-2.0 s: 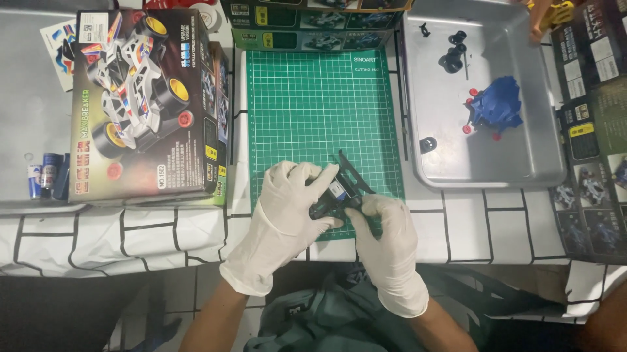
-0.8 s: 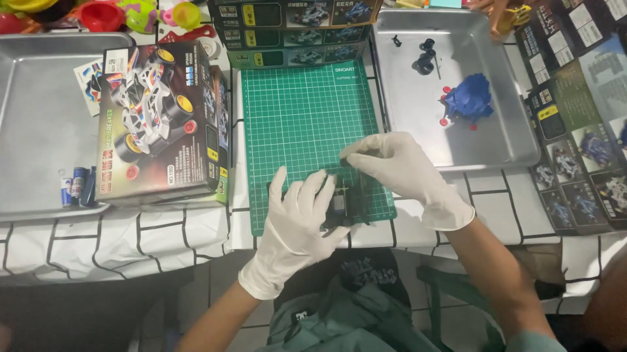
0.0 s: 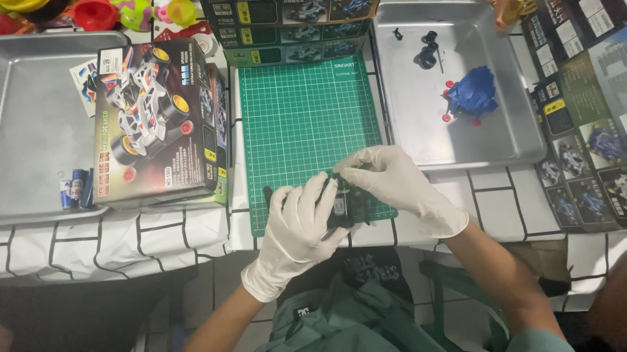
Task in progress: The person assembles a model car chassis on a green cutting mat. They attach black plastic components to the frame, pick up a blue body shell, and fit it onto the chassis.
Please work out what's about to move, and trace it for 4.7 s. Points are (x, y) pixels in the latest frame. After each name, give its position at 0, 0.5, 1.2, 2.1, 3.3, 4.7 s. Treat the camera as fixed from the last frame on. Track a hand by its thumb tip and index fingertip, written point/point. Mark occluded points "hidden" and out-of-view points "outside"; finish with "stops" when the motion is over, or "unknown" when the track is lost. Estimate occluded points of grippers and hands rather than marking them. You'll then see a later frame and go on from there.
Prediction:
black model car chassis: (321, 206) (320, 207) (320, 201) (317, 210) (319, 181) (319, 186)
blue car body shell: (472, 93) (472, 93) (472, 93) (472, 93) (474, 100) (468, 105)
black wheel: (335, 176) (337, 180) (336, 176) (331, 182) (336, 156) (338, 156)
black wheel: (429, 49) (429, 49) (429, 49) (429, 49) (429, 49) (455, 10)
left hand: (348, 226)/(335, 183) (349, 225)/(334, 183) (348, 233)/(329, 175) (313, 239)/(297, 197) (298, 211)/(276, 161) (304, 217)/(281, 171)
right hand: (343, 175)/(338, 169) (346, 177)/(339, 170) (347, 236)/(325, 162) (352, 231)/(322, 166) (474, 121)/(470, 113) (449, 28)/(444, 15)

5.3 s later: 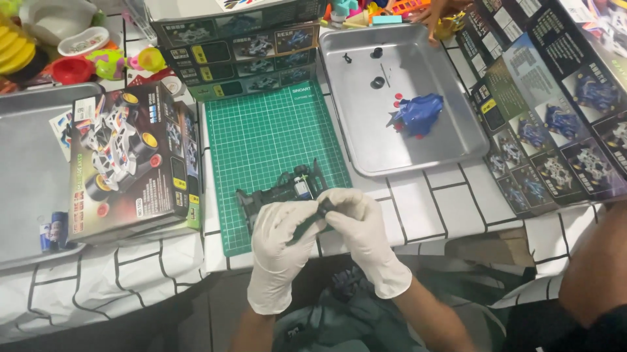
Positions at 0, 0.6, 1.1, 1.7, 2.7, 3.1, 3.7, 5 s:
black wheel: (324, 207) (313, 212) (309, 217) (307, 224) (306, 234) (303, 245) (316, 267) hidden
left hand: (329, 217)/(320, 206) (297, 220)/(302, 200) (307, 223)/(296, 212) (305, 227)/(298, 210) (307, 242)/(289, 217) (309, 252)/(296, 232) (310, 275)/(300, 262) (235, 296)/(235, 272)
right hand: (321, 213)/(325, 202) (314, 218)/(315, 210) (306, 223)/(309, 202) (307, 232)/(309, 210) (316, 233)/(307, 218) (312, 250)/(306, 232) (318, 272)/(338, 198) (383, 85)/(382, 87)

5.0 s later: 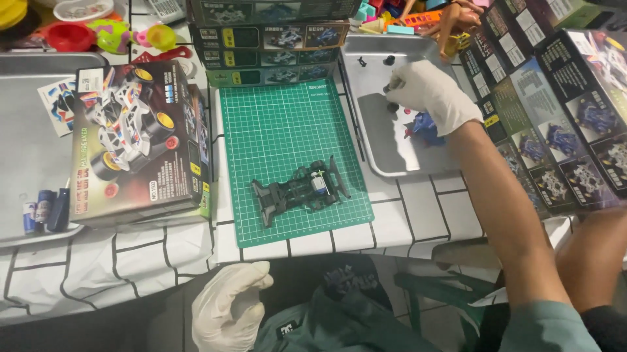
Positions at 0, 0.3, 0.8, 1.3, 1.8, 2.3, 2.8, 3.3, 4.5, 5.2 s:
black wheel: (389, 61) (389, 61) (388, 56) (458, 102) (366, 197) (370, 195) (371, 201) (377, 204) (348, 230) hidden
left hand: (262, 288)/(260, 264) (250, 303)/(254, 274) (249, 306)/(258, 276) (370, 211)/(358, 171) (341, 213)/(344, 188) (341, 214)/(339, 187) (347, 226)/(346, 212) (363, 228)/(343, 198) (332, 241)/(327, 227) (323, 251)/(308, 229)
right hand: (399, 92)/(397, 94) (399, 77)/(391, 85) (388, 59)/(387, 62) (417, 114)/(418, 79) (350, 206)/(346, 187) (353, 214)/(354, 195) (357, 219)/(359, 202) (356, 217)/(367, 202) (352, 249)/(339, 208) (394, 131)/(388, 122)

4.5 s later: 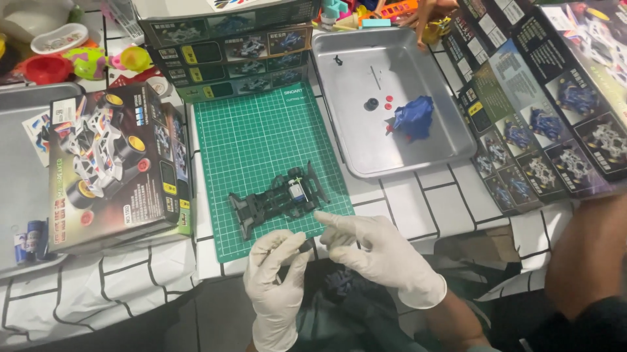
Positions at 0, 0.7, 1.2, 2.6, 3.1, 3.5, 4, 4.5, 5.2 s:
black model car chassis: (278, 200) (278, 200) (278, 200) (278, 200) (278, 200) (278, 200) (278, 200) (278, 200) (275, 214)
black wheel: (305, 246) hidden hidden (298, 227) (280, 250) (274, 249) (282, 254) (290, 225) (300, 185)
thin metal axle: (375, 78) (375, 78) (375, 75) (311, 224) (277, 252) (274, 249) (276, 253) hidden hidden
left hand: (309, 252)/(301, 239) (299, 264)/(280, 243) (301, 267)/(288, 244) (307, 238)/(291, 210) (289, 262)/(270, 237) (279, 251)/(266, 245) (284, 255)/(274, 247) (288, 249)/(290, 242) (276, 230)/(246, 222)
right hand: (327, 259)/(314, 217) (372, 131)/(366, 122) (390, 69)/(389, 71) (325, 231)/(313, 228) (304, 258)/(294, 249) (302, 255)/(294, 261) (305, 254)/(313, 269) (298, 262)/(286, 246) (307, 195)/(313, 173)

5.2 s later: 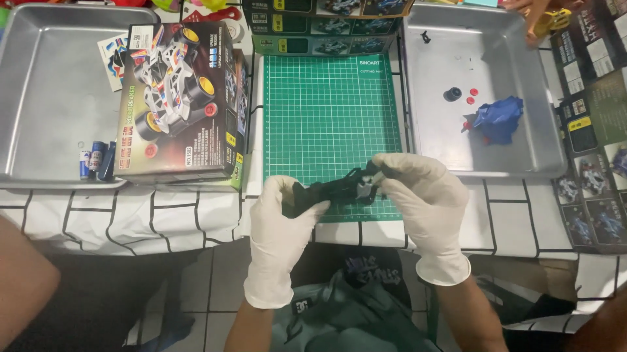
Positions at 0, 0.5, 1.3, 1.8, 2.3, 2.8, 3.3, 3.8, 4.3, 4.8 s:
black model car chassis: (331, 192) (322, 193) (368, 177) (378, 177) (374, 185) (356, 167) (340, 172) (328, 181) (331, 194) (331, 195)
black wheel: (371, 168) (319, 185) (401, 147) (398, 154) (399, 166) (381, 168) hidden hidden hidden hidden
black wheel: (452, 94) (452, 94) (452, 94) (452, 94) (452, 94) (452, 94) (452, 94) (443, 98) (382, 150) (364, 171)
left hand: (328, 207)/(300, 193) (321, 206)/(302, 200) (375, 189)/(349, 162) (378, 189)/(367, 168) (374, 193)/(361, 182) (364, 165)/(340, 152) (377, 195)/(339, 149) (364, 208)/(337, 161) (356, 222)/(354, 176) (361, 220)/(353, 176)
right hand: (376, 181)/(389, 159) (322, 194)/(311, 180) (396, 153)/(408, 147) (393, 154)/(400, 154) (396, 164)/(400, 164) (378, 173)/(389, 170) (425, 161)/(406, 148) (453, 98)/(447, 93) (387, 161)/(379, 141) (368, 177)/(363, 164)

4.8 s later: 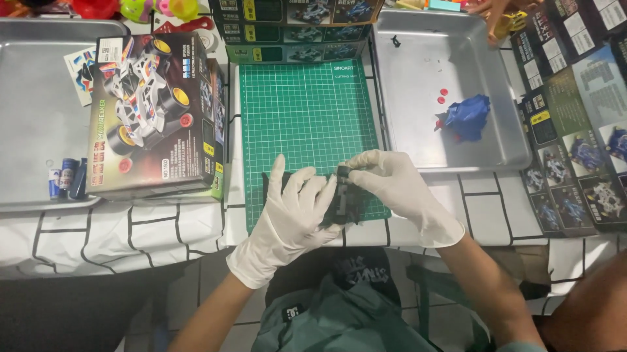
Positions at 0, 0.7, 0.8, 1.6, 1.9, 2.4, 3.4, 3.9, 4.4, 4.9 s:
black model car chassis: (313, 198) (314, 196) (316, 192) (318, 200) (303, 173) (343, 161) (339, 176) (333, 177) stops
blue car body shell: (466, 117) (466, 117) (466, 117) (466, 117) (466, 117) (474, 117) (497, 91) (419, 124) (378, 180) (345, 185)
black wheel: (344, 173) (341, 175) (341, 169) (339, 178) (340, 164) (342, 134) (308, 158) (307, 160) (307, 162) hidden
left hand: (344, 221)/(334, 179) (338, 220)/(332, 174) (338, 221)/(328, 168) (303, 228)/(281, 168) (306, 206)/(254, 154) (373, 242)/(353, 185) (315, 206)/(308, 168) (351, 178)/(343, 142) (330, 195)/(351, 188) (290, 176)/(309, 160)
right hand: (348, 179)/(342, 167) (346, 193)/(337, 167) (343, 220)/(334, 160) (345, 221)/(330, 169) (357, 201)/(355, 130) (463, 148)/(469, 131) (532, 107)/(534, 93) (455, 120)/(452, 113) (415, 182)/(405, 149) (368, 216)/(349, 159)

